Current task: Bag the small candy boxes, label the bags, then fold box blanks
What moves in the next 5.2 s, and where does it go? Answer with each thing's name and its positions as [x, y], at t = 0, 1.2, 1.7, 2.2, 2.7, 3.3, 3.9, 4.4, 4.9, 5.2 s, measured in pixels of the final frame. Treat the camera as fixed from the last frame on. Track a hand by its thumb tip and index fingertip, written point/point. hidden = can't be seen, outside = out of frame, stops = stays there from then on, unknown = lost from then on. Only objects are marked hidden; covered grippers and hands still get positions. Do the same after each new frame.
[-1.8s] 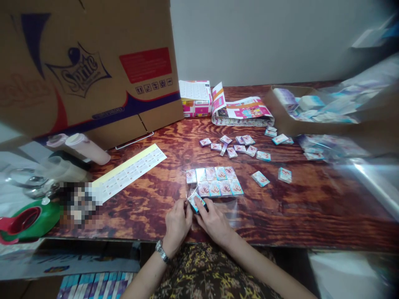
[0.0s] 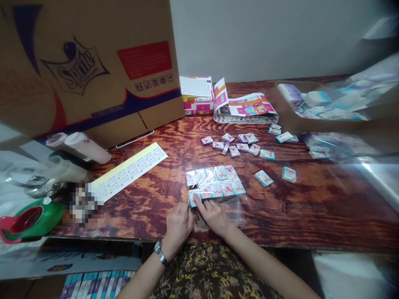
small blue-edged candy box: [195, 199] [192, 190] stops
thin clear adhesive backing strip: hidden hidden hidden hidden hidden hidden [190, 211] [216, 210] [297, 218] hidden
left hand: [188, 209]/[190, 210] [214, 230]/[220, 220] [224, 230]/[227, 216] [232, 234]/[232, 216] [227, 235]/[230, 225] [189, 212]/[187, 218] [190, 213]/[188, 217] [192, 212]/[188, 217] [189, 213]/[185, 216] [189, 213]/[185, 213]
right hand: [205, 207]/[195, 196] [218, 210]/[213, 207] [222, 205]/[220, 205] [226, 202]/[222, 199] [218, 204]/[213, 202] [192, 224]/[191, 222] [191, 224]/[190, 224] [233, 215]/[235, 219] [381, 222]/[379, 231] outside

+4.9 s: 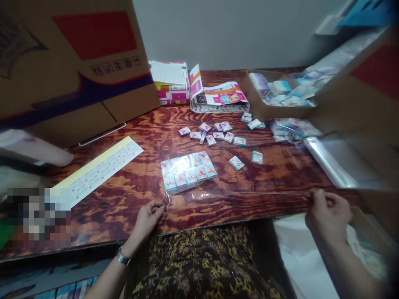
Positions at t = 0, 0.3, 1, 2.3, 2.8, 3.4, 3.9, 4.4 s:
clear plastic bag of candy boxes: [189, 177] [189, 178] [191, 177] [191, 176] [190, 172] [190, 169] [189, 166] [189, 165]
left hand: [167, 205]/[164, 208] [167, 205]/[164, 206] [173, 221]/[177, 210] [189, 216]/[192, 212] [183, 204]/[190, 192] [182, 195]/[185, 195] [178, 176]/[180, 178] [179, 169]/[177, 172]
right hand: [317, 187]/[316, 194] [295, 286]/[287, 283] [280, 269]/[269, 268] [206, 208]/[200, 204] [203, 194]/[199, 193] [199, 190]/[197, 189] [197, 177]/[197, 178] [194, 173]/[194, 173]

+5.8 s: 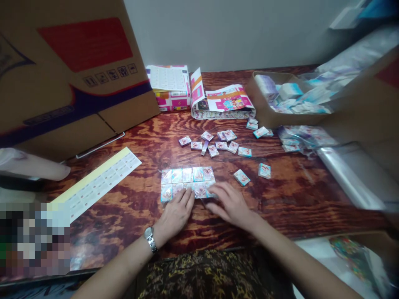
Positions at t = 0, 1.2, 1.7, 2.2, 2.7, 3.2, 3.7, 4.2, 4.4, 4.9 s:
left hand: [186, 206]/[196, 193] [191, 203]/[209, 191] [194, 203]/[211, 191] [194, 204]/[201, 188] [166, 211]/[157, 201] [164, 206]/[164, 203] [153, 188]/[155, 191] [157, 184]/[158, 191] [160, 185]/[160, 191] [156, 187]/[157, 181]
right hand: [208, 206]/[206, 191] [219, 181]/[216, 186] [212, 194]/[216, 178] [206, 191]/[199, 183] [184, 193]/[179, 191] [182, 195]/[177, 190] [181, 197]/[176, 192] [184, 197]/[176, 191] [183, 198]/[175, 191] [185, 200]/[176, 194]

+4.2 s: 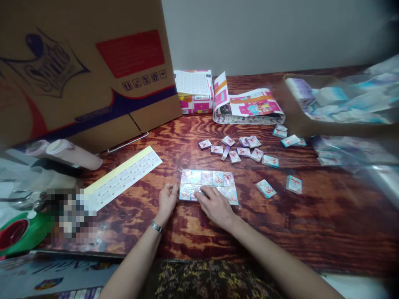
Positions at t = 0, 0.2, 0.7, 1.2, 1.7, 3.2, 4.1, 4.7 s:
clear plastic bag of candy boxes: [208, 186] [208, 187] [209, 189] [208, 193] [199, 192] stops
yellow-backed label sheet: [122, 178] [122, 178] [122, 178] [122, 178] [122, 178] [136, 173] [131, 175] [136, 178]
left hand: [177, 184]/[177, 191] [180, 185]/[179, 191] [176, 187]/[177, 181] [145, 200]/[141, 188] [144, 194]/[132, 185] unknown
right hand: [203, 201]/[195, 194] [202, 201]/[195, 193] [204, 203]/[195, 197] [204, 210]/[195, 206] [146, 194]/[146, 193] [104, 192]/[103, 189] [106, 192]/[103, 189] [102, 196]/[101, 191]

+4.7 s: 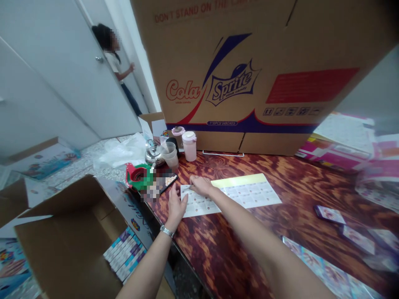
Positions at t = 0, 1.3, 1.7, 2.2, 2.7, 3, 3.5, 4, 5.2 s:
clear plastic bag of candy boxes: [324, 271] [324, 271] [324, 271] [324, 271] [324, 271] [324, 271] [324, 271] [324, 271] [337, 296]
yellow-backed label sheet: [229, 195] [244, 199] [255, 201] [255, 203] [242, 197] [240, 199] [236, 201] [230, 217] [240, 222]
small white label sticker: hidden hidden hidden [217, 209] [213, 216] [211, 220] [219, 216] [335, 263] outside
left hand: [188, 194]/[179, 183] [205, 203]/[201, 198] [215, 207]/[209, 201] [215, 204]/[213, 207] [222, 206]/[216, 208] [217, 210]/[211, 210] [212, 210]/[209, 210] [206, 204]/[206, 197] outside
right hand: [190, 187]/[190, 182] [211, 202]/[208, 193] [222, 204]/[219, 199] [225, 209]/[221, 210] [215, 220]/[211, 222] [215, 223]/[211, 225] [224, 210]/[221, 211] [359, 274]/[354, 272] outside

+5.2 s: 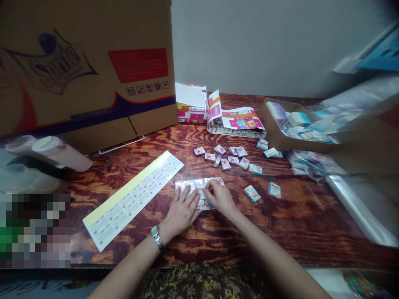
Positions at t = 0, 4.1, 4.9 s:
yellow-backed label sheet: [134, 198] [136, 196] [142, 188]
left hand: [200, 210]/[203, 196] [44, 276]/[34, 269] [106, 222]/[94, 218]
right hand: [206, 189]/[206, 188] [171, 166]/[180, 158] unknown

